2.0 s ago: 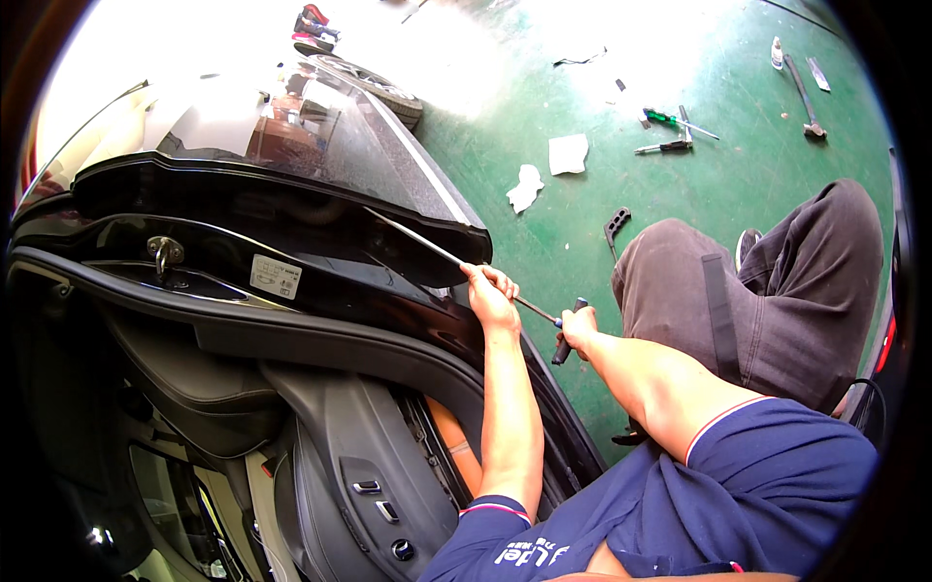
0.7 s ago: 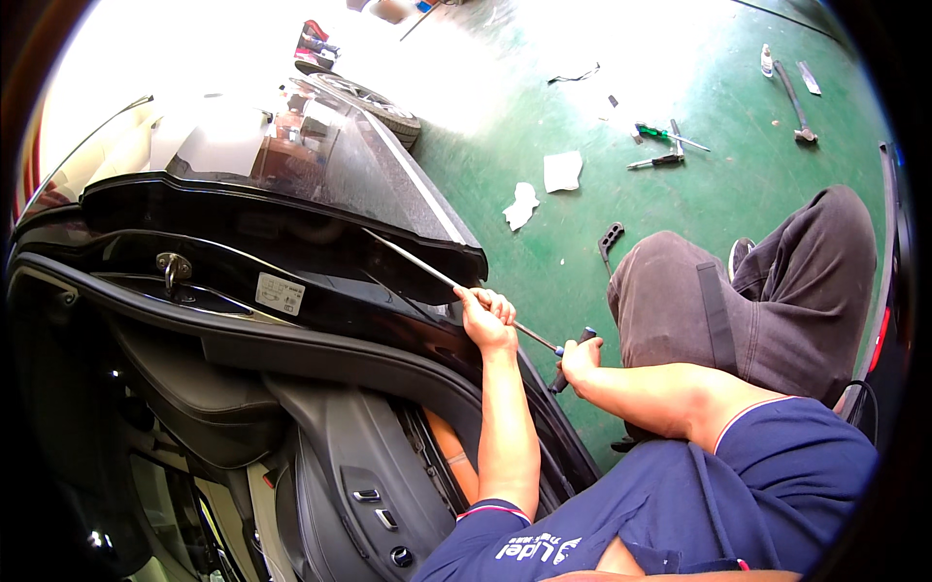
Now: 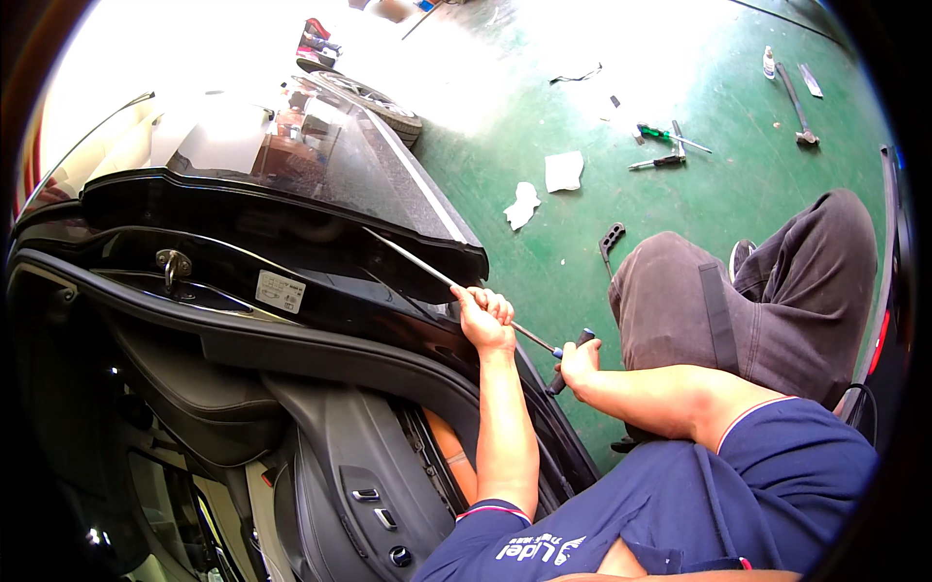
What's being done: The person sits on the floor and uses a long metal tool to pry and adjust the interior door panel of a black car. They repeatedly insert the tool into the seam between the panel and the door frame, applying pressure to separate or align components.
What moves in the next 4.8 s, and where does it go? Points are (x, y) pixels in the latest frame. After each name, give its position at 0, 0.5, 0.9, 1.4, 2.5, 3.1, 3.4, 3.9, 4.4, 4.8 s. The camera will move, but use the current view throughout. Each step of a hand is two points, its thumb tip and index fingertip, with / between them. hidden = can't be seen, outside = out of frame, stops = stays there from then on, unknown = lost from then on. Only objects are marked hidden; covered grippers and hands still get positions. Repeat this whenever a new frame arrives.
long metal pry rod with black T-handle: (466, 292) (466, 296) (480, 302) (475, 305) (495, 336) (416, 385) (351, 403) (230, 389) (304, 476) (394, 158)
left hand: (449, 288)/(482, 302) (454, 290)/(485, 308) (485, 314)/(517, 328) (492, 328)/(525, 337) (543, 403)/(576, 418) (455, 496)/(475, 507) (362, 555)/(378, 566) (140, 533)/(149, 546) unknown
right hand: (570, 344)/(583, 346) (559, 360)/(570, 378) (639, 146)/(626, 150) (697, 66)/(688, 68) (666, 111)/(663, 118) (671, 118)/(664, 121) (667, 112)/(659, 115) (666, 107)/(658, 109) (607, 126)/(601, 130) (486, 215)/(448, 187)

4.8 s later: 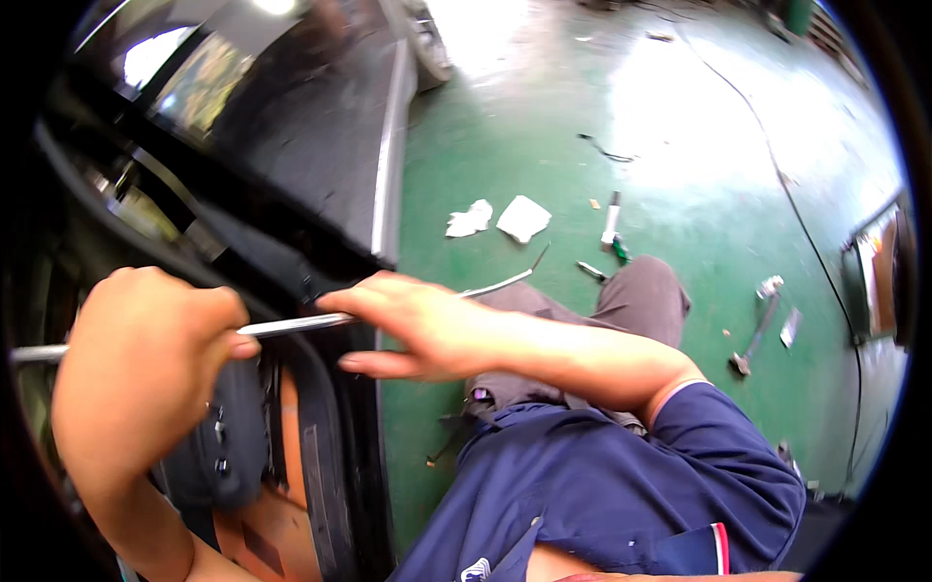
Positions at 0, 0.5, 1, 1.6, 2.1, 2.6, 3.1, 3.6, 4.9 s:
long metal pry rod with black T-handle: (284, 326) (584, 114) (652, 190) (843, 312) (880, 371) (801, 376) (768, 439) (821, 499) hidden
right hand: (348, 365)/(332, 319) (571, 120)/(560, 143) (643, 208)/(627, 222) (827, 269)/(814, 275) (879, 321)/(872, 327) (805, 345)/(785, 356) (773, 387)/(760, 389) (851, 435)/(842, 430) unknown

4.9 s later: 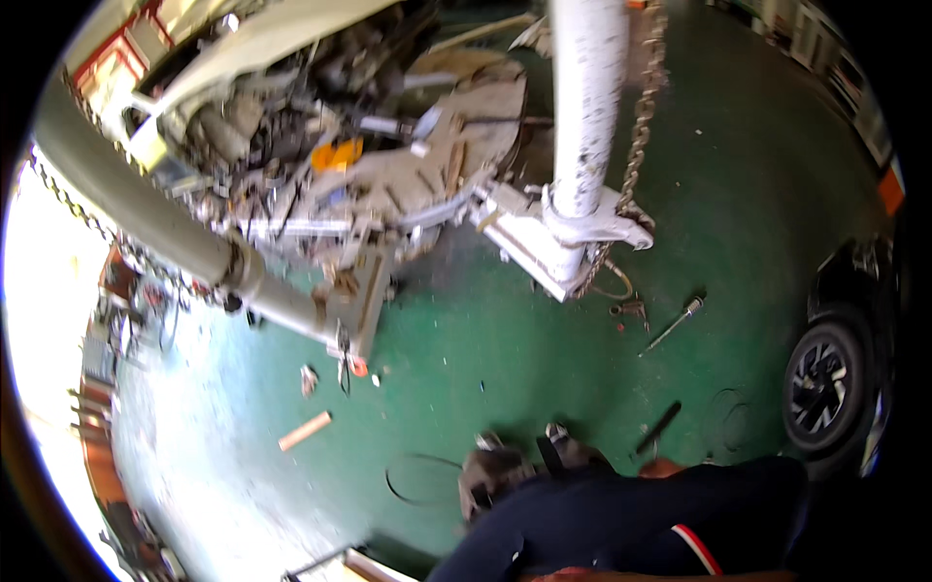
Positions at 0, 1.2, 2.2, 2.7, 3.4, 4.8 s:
long metal pry rod with black T-handle: (655, 451) (500, 199) (444, 127) (418, 143) (406, 133) (401, 137)
left hand: (437, 521)/(439, 521) (171, 273)/(153, 289) (178, 262)/(155, 294) (176, 267)/(156, 308) (181, 257)/(157, 295) (353, 124)/(336, 106)
right hand: (647, 457)/(644, 468) (503, 193)/(501, 200) (435, 117)/(446, 136) (406, 133)/(418, 144) (411, 92)/(408, 104) (391, 125)/(396, 122)

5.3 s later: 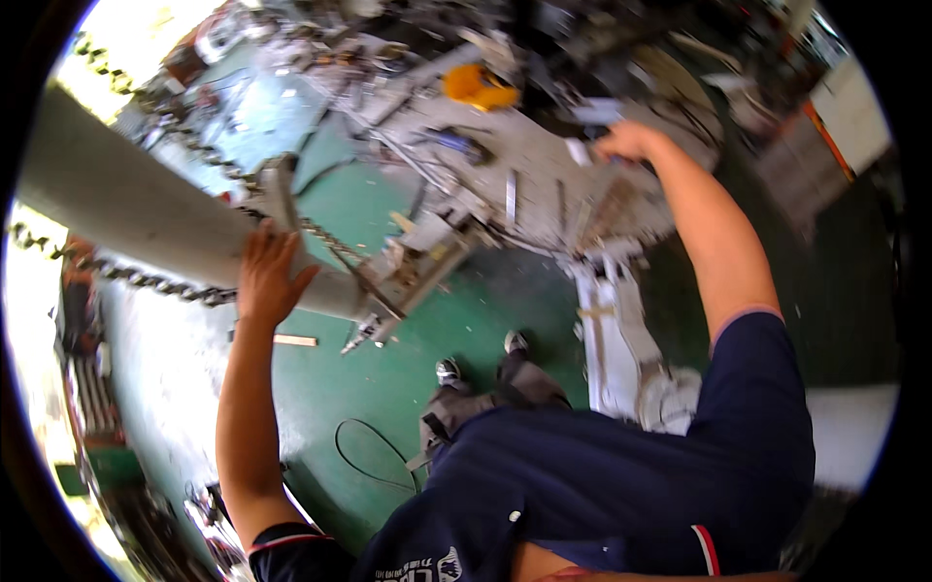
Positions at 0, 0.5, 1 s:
long metal pry rod with black T-handle: (594, 186) (568, 231) (549, 260)
left hand: (300, 265)/(286, 231) (295, 245)/(295, 229) (294, 239)/(295, 229)
right hand: (599, 156)/(608, 158) (594, 199)/(609, 187) (575, 251)/(589, 237)

